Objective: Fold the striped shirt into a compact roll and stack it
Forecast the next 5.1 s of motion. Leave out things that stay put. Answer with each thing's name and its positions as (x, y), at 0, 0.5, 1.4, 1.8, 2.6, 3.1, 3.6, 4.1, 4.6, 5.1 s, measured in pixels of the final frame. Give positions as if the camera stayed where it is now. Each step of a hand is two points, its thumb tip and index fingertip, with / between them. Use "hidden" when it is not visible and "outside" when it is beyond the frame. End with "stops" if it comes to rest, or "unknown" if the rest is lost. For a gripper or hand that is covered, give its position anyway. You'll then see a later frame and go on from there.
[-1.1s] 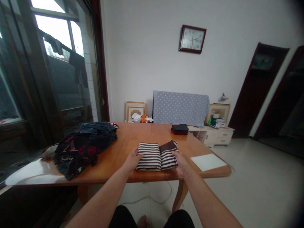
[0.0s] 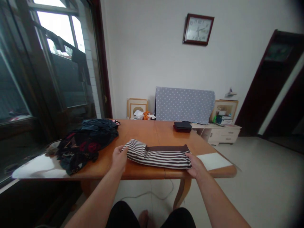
brown and white striped shirt: (158, 156) (159, 160) (158, 160) (157, 161) (158, 160) (156, 161) (157, 161) (158, 159) (152, 159) (155, 159)
left hand: (128, 147)/(126, 146) (126, 160)/(128, 153) (125, 164)/(127, 155) (123, 161)/(126, 156) (121, 164)/(127, 158) (125, 161)/(128, 158) (125, 163)/(129, 159) (126, 162)/(130, 158) (139, 159)/(141, 154) (145, 165)/(145, 156)
right hand: (183, 154)/(181, 153) (188, 152)/(190, 149) (140, 151)/(142, 145) (138, 151)/(142, 142) (139, 149)/(145, 140) (137, 151)/(138, 148) (131, 163)/(136, 152) (137, 164)/(142, 154) (179, 152)/(180, 151) (186, 160)/(191, 165)

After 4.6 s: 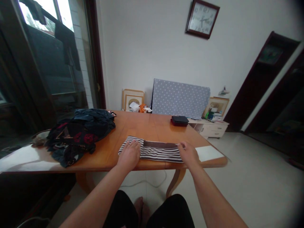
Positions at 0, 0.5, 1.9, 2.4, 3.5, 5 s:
brown and white striped shirt: (153, 151) (155, 151) (143, 150) stops
left hand: (140, 151)/(142, 146) (146, 156)/(146, 148) (147, 156)/(144, 148) (145, 157)/(144, 147) (143, 155)/(145, 149) (142, 156)/(143, 149)
right hand: (179, 145)/(180, 144) (185, 152)/(189, 157) (152, 146)/(152, 140) (151, 140)/(149, 139) (150, 146)/(148, 142) (149, 145)/(148, 141)

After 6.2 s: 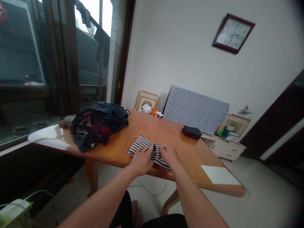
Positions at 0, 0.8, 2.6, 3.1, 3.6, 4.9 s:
brown and white striped shirt: (152, 152) (154, 151) (139, 149) (139, 148) (144, 147) outside
left hand: (151, 161)/(153, 150) (155, 161)/(156, 152) (130, 155)/(134, 147) (133, 142)/(130, 143) unknown
right hand: (162, 147)/(161, 150) (179, 154)/(178, 155) (141, 141)/(143, 143) (144, 143)/(142, 143) (152, 153)/(152, 151) outside/(189, 202)

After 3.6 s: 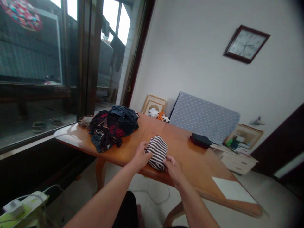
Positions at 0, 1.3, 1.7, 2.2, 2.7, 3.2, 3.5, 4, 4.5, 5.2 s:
brown and white striped shirt: (157, 153) outside outside outside (193, 223) (191, 219) (187, 210) (191, 209) outside (183, 181)
right hand: (165, 159)/(164, 157) outside/(213, 215) outside/(218, 220) outside/(225, 197) outside/(223, 211) outside/(218, 223) (251, 223)/(214, 210) (218, 220)/(208, 201) outside/(210, 211) (223, 198)/(204, 197)

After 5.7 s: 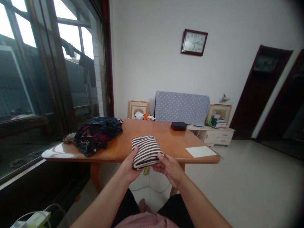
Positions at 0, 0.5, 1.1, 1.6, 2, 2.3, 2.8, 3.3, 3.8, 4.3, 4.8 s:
brown and white striped shirt: (147, 152) (147, 152) (147, 152) (149, 153) (148, 154) (151, 154) (149, 154) (153, 155) (162, 160) (166, 161) (163, 160)
right hand: (159, 156)/(154, 156) (158, 155)/(156, 156) (161, 153)/(157, 157) (163, 152)/(160, 158) (161, 156)/(158, 158) (163, 154)/(162, 159) (167, 153)/(161, 155) (159, 162)/(156, 158) (171, 167)/(167, 160) (176, 166)/(173, 157) (173, 164)/(168, 157)

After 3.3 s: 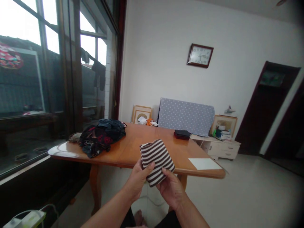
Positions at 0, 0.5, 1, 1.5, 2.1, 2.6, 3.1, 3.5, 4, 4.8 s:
brown and white striped shirt: (157, 162) (166, 168) (170, 169) (167, 168) (159, 176) (162, 187) (160, 186) (157, 190) (154, 192) (150, 169)
left hand: (155, 164)/(154, 156) (153, 164)/(156, 155) (154, 168)/(152, 170) (164, 187)/(159, 153) (157, 173)/(157, 156) (163, 185)/(168, 166) (160, 182)/(165, 167) (158, 179)/(163, 165) (155, 176)/(160, 165) (139, 154)/(146, 155)
right hand: (162, 170)/(160, 165) (175, 177)/(170, 169) (179, 176)/(177, 166) (177, 174)/(171, 166) (181, 178)/(175, 162) (183, 195)/(174, 175) (177, 198)/(175, 186) (175, 186)/(176, 183) (166, 177)/(164, 167) (168, 165)/(158, 167)

